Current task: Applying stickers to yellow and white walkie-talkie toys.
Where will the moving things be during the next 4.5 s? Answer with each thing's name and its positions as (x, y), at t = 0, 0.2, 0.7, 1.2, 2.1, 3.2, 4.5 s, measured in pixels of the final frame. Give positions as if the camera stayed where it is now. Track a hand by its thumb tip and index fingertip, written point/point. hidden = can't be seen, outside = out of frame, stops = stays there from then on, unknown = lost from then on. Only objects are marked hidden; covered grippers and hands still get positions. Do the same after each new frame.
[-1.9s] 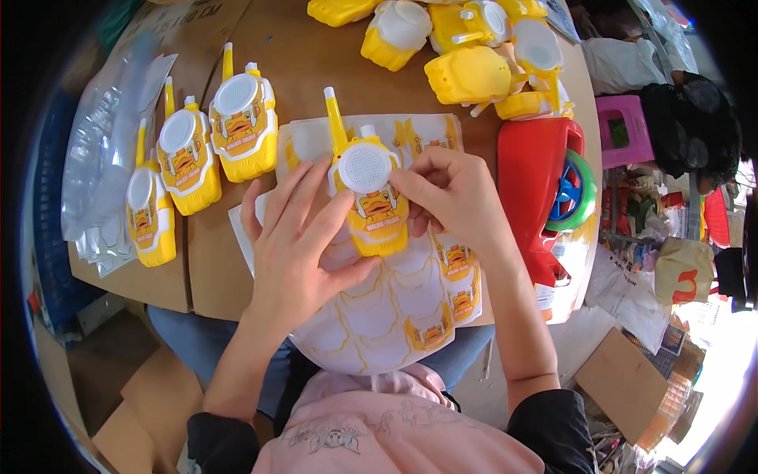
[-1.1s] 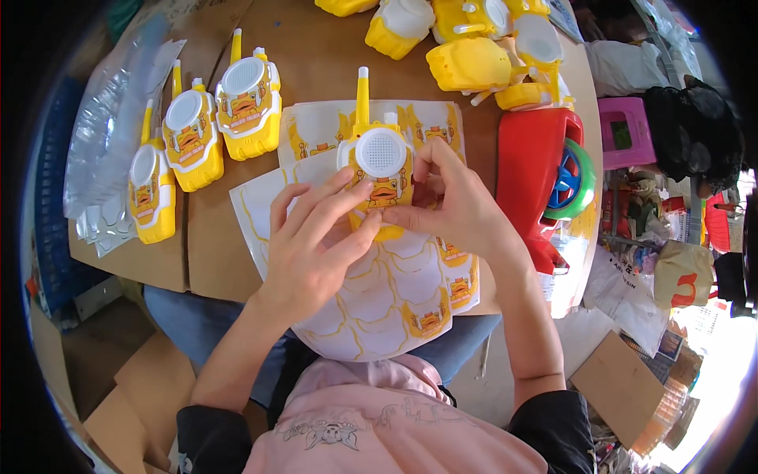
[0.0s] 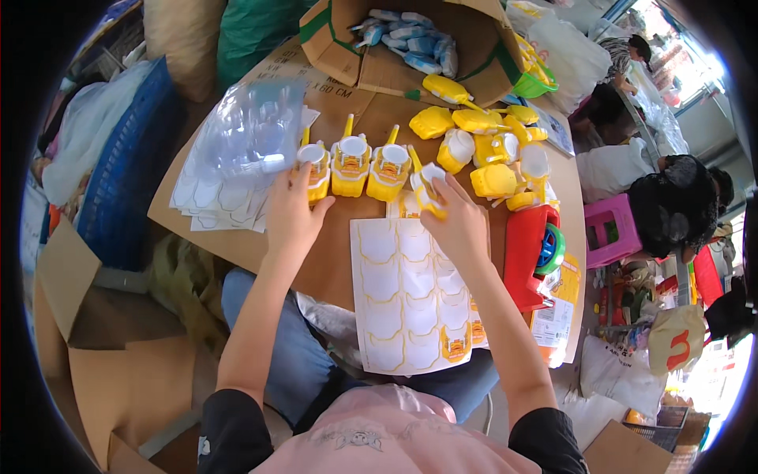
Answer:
yellow and white walkie-talkie toy: (430, 187) (436, 162) (418, 163) stops
yellow and white walkie-talkie toy: (431, 121) (431, 121) (431, 121) (445, 121) (468, 121) (573, 261) (461, 258)
left hand: (327, 202)/(308, 163) (354, 176)/(330, 143) (390, 184)/(372, 132) (401, 189)/(392, 134) (400, 183)/(399, 129) (472, 71)/(455, 63) (446, 318)/(467, 304)
right hand: (426, 217)/(436, 182) (425, 183)/(439, 154) (431, 133)/(423, 103) (462, 140)/(456, 125) (445, 113)/(468, 97) (605, 283)/(598, 263) (463, 328)/(471, 314)

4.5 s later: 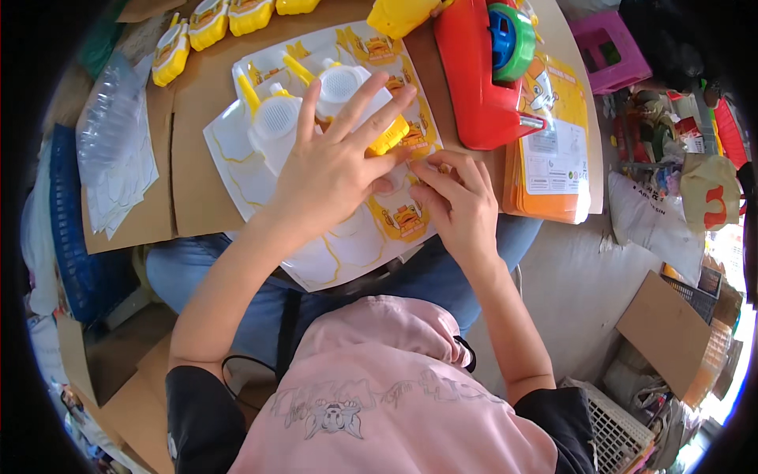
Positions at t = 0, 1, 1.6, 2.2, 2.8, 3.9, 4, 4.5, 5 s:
yellow and white walkie-talkie toy: (278, 130) (278, 130) (278, 130) (278, 130) (278, 130) (273, 140) (277, 141) (290, 157) (286, 159)
yellow duck sticker: (402, 217) (402, 217) (402, 217) (416, 229) (371, 209) (341, 126) (349, 109) (340, 169) (364, 156)
left hand: (381, 185)/(404, 156) (374, 227)/(400, 165) (382, 234)/(403, 155) (380, 232)/(406, 152) (336, 235)/(317, 221) (326, 212)/(237, 109) (330, 213)/(238, 113) (346, 232)/(242, 146) (352, 225)/(241, 149)
right hand: (416, 192)/(418, 169) (422, 235)/(417, 200) (411, 256)/(415, 223) (425, 237)/(436, 193) (388, 231)/(424, 142) (362, 132)/(363, 132) (367, 116)/(369, 118) (352, 175)/(364, 168) (376, 167)/(391, 159)

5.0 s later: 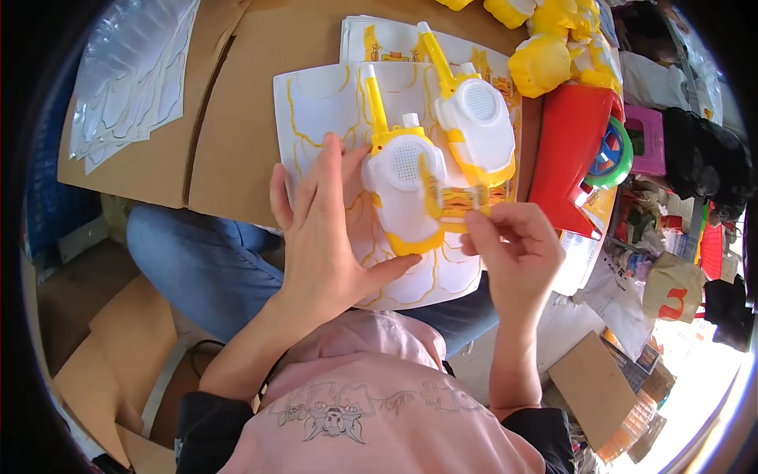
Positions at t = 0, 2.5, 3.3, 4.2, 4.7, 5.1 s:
yellow duck sticker: (455, 201) (422, 212) stops
left hand: (408, 258)/(334, 139) (413, 258)/(377, 181) (409, 256)/(379, 179) (409, 253)/(382, 177) (409, 251)/(384, 178) (409, 251)/(389, 189)
right hand: (467, 221)/(480, 217) (439, 217)/(451, 218) stops

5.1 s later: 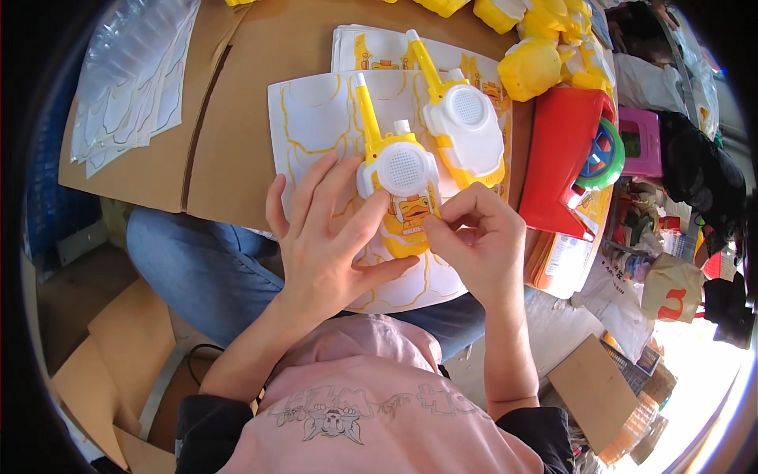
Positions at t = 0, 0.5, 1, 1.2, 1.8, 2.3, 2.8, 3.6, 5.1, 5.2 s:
left hand: (402, 255)/(380, 194) (403, 259)/(394, 202) (403, 255)/(401, 203) (402, 255)/(403, 201) (404, 254)/(407, 206) (404, 254)/(403, 200) (406, 252)/(410, 202) (383, 262)/(392, 206) stops
right hand: (428, 222)/(444, 222) (427, 216)/(442, 218) (426, 208)/(443, 213) (426, 206)/(440, 212) (425, 221)/(442, 228) (434, 202)/(442, 209) (426, 200)/(449, 211) (425, 199)/(430, 192) (431, 162)/(440, 158) (432, 162)/(441, 158)

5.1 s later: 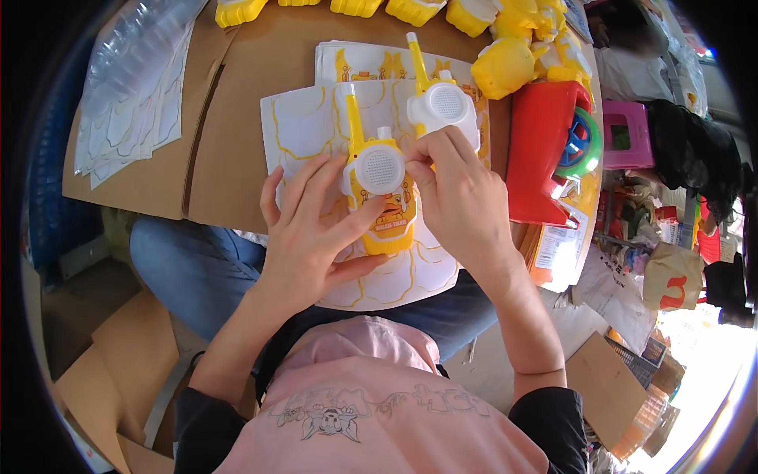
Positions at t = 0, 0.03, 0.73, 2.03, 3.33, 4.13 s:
yellow and white walkie-talkie toy: (381, 196) (382, 195) (380, 195) (375, 193) (385, 203) outside
left hand: (376, 258)/(381, 207) (376, 257)/(381, 206) (375, 255)/(376, 204) (370, 257)/(372, 201) (334, 233)/(343, 201) (241, 36)/outside
right hand: (412, 164)/(420, 160) (413, 164)/(421, 159) (392, 216)/(406, 152) (405, 161)/(401, 149) (375, 245)/(392, 177) (219, 4)/outside

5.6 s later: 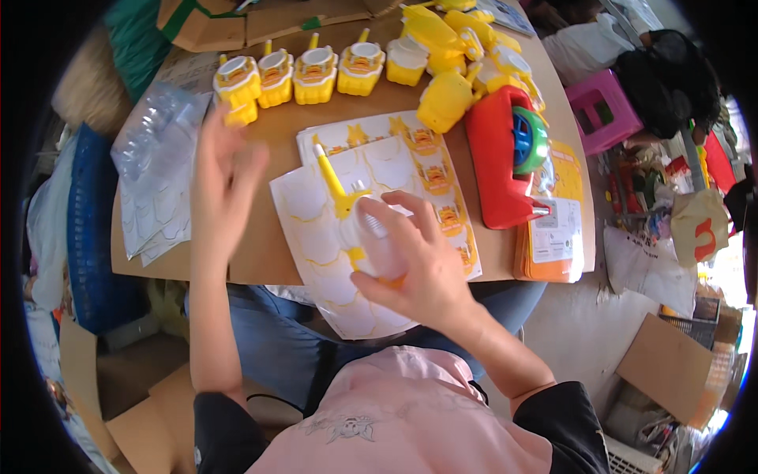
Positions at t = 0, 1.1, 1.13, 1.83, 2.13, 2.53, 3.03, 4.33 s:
yellow and white walkie-talkie toy: (373, 237) (366, 222) (369, 221) (359, 220) stops
white sticker backing sheet: (353, 241) (438, 92) (400, 71) (161, 173) (166, 183) stops
clear plastic blister tray: (156, 133) (156, 133) (156, 133) (66, 111) (98, 97) (164, 91) (157, 93) (157, 93)
left hand: (271, 156)/(238, 109) (369, 217)/(326, 168) (376, 219)/(327, 165) (53, 152)/(56, 153) (91, 149)/(86, 143) (154, 124)/(150, 119) (153, 155)/(146, 131) (439, 232)/(454, 198)
right hand: (363, 275)/(370, 203) (515, 194)/(521, 138) (484, 196)/(492, 129) (185, 222)/(147, 210) (188, 280)/(168, 238) (221, 322)/(193, 277) (436, 235)/(434, 208) (461, 239)/(464, 218)

